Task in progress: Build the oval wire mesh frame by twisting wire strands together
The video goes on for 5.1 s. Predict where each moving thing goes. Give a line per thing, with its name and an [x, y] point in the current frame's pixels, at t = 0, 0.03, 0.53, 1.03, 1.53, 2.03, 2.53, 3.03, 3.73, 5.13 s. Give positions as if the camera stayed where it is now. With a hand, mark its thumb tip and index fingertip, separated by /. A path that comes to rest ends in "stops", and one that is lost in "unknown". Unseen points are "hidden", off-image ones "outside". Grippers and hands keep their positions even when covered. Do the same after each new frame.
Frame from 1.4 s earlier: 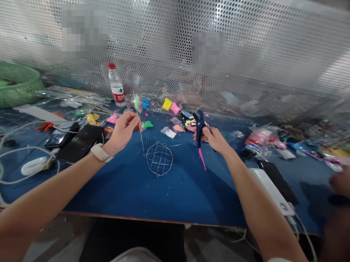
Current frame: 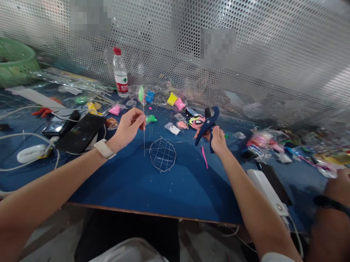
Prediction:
dark blue cutting pliers: [208, 126] [208, 126] [192, 136] [187, 140] [182, 145] [181, 148] [184, 149] [181, 148] [202, 131] [183, 130]
thin silver wire strand: [144, 122] [144, 122] [162, 125] [163, 131] [148, 115] [156, 124] [160, 126] [160, 123] [143, 242] [149, 121]
left hand: [146, 115]/[144, 120] [146, 115]/[144, 119] [167, 136]/[163, 137] [164, 134]/[158, 142] [156, 121]/[147, 132] [164, 128]/[153, 138] [163, 131]/[166, 138] [159, 129]/[160, 132] [131, 245]/[132, 251] [152, 122]/[153, 122]
right hand: [215, 125]/[197, 128] [215, 125]/[197, 128] [199, 135]/[179, 141] unknown

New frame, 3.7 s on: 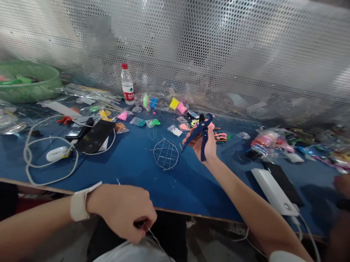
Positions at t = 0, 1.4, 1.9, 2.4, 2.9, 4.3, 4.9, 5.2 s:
dark blue cutting pliers: [201, 131] [184, 131] [193, 134] [178, 134] [176, 140] [178, 142] [170, 146] [170, 146]
thin silver wire strand: [149, 230] [152, 124] [160, 124] [157, 125] [161, 131] [157, 143] [151, 153] [152, 152]
left hand: [138, 233]/[139, 236] [155, 124]/[156, 125] [157, 129]/[163, 129] [157, 126]/[154, 129] [164, 134]/[163, 138] [164, 138]/[167, 140] [163, 144]/[168, 129] [163, 144]/[169, 133]
right hand: [210, 122]/[192, 129] [187, 131]/[184, 140] [194, 137]/[188, 142] [172, 137]/[174, 134] [172, 143]/[174, 146] [174, 143]/[176, 145] [168, 149]/[172, 154] [169, 149]/[174, 157]

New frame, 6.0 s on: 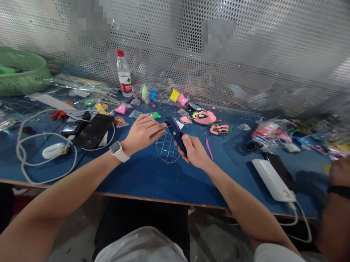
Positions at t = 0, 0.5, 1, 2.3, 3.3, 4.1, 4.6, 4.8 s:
dark blue cutting pliers: [177, 136] [177, 138] [177, 138] [190, 134] [209, 141] stops
thin silver wire strand: [165, 127] [167, 128] [167, 129] [158, 116] [167, 128] [175, 134] stops
left hand: [165, 130]/[166, 128] [165, 131]/[165, 132] [166, 132]/[168, 131] [157, 118]/[156, 122] [166, 129]/[164, 133] [169, 136]/[170, 137] [162, 133]/[164, 134] [163, 133]/[163, 135]
right hand: [183, 132]/[178, 147] [185, 132]/[175, 150] [185, 132]/[177, 153] [198, 123]/[188, 143] [185, 135]/[187, 133] [182, 133]/[181, 135] [187, 133]/[183, 133] [188, 133]/[184, 133]

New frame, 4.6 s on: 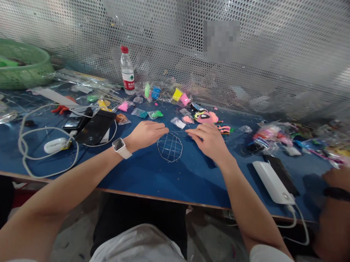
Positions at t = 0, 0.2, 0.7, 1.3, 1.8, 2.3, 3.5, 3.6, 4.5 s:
left hand: [164, 131]/[166, 133] [166, 132]/[165, 134] [170, 140]/[166, 143] [169, 139]/[168, 141] [162, 124]/[165, 125] [162, 124]/[165, 126] [170, 134]/[172, 135] stops
right hand: [189, 133]/[185, 133] [190, 133]/[186, 133] [186, 132]/[182, 133] [186, 133]/[181, 131] [178, 141]/[172, 141] [182, 137]/[176, 138] [178, 139]/[175, 140] stops

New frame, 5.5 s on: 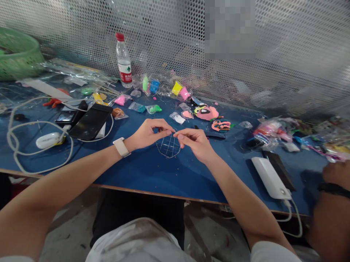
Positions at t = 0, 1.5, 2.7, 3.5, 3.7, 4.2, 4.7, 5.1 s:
oval wire mesh frame: [168, 143] [168, 143] [170, 126] [174, 131] [172, 130] stops
thin silver wire strand: [174, 132] [183, 128] [186, 121] [188, 123] [186, 124] [186, 123] [189, 125] [187, 125]
left hand: [171, 131]/[174, 133] [169, 135]/[171, 132] [167, 121]/[165, 125] [169, 123]/[167, 128] [165, 123]/[167, 125] [164, 127]/[170, 127] stops
right hand: [176, 135]/[172, 137] [185, 128]/[185, 127] [188, 124]/[191, 122] [189, 122]/[192, 124] [188, 123]/[191, 124] [190, 122]/[191, 123] [198, 122]/[198, 129] [194, 125]/[197, 131]

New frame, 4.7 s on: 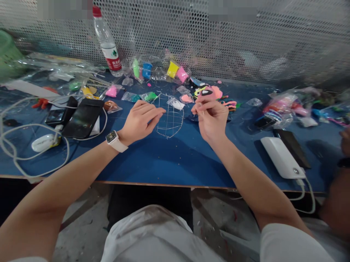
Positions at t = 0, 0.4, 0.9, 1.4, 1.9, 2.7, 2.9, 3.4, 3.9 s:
oval wire mesh frame: [170, 116] [169, 116] [169, 117] [159, 122] [159, 120] [158, 120] [158, 120] [158, 118] [164, 116]
thin silver wire strand: [188, 110] [185, 111] [182, 110] [176, 114] [175, 123] [176, 127] [175, 128] [169, 127] [170, 127]
left hand: [159, 115]/[166, 114] [159, 114]/[167, 115] [160, 115]/[166, 114] [155, 117]/[158, 115] [142, 117]/[148, 109] [178, 147]/[181, 150] [161, 136]/[171, 136] [158, 139]/[163, 135] [163, 132]/[160, 135]
right hand: [196, 105]/[198, 113] [193, 109]/[198, 116] [185, 113]/[186, 110] [180, 118]/[180, 114] [177, 127]/[177, 120] [178, 128]/[179, 123] [177, 129]/[177, 128] [171, 129]/[172, 126] [173, 126]/[178, 126]

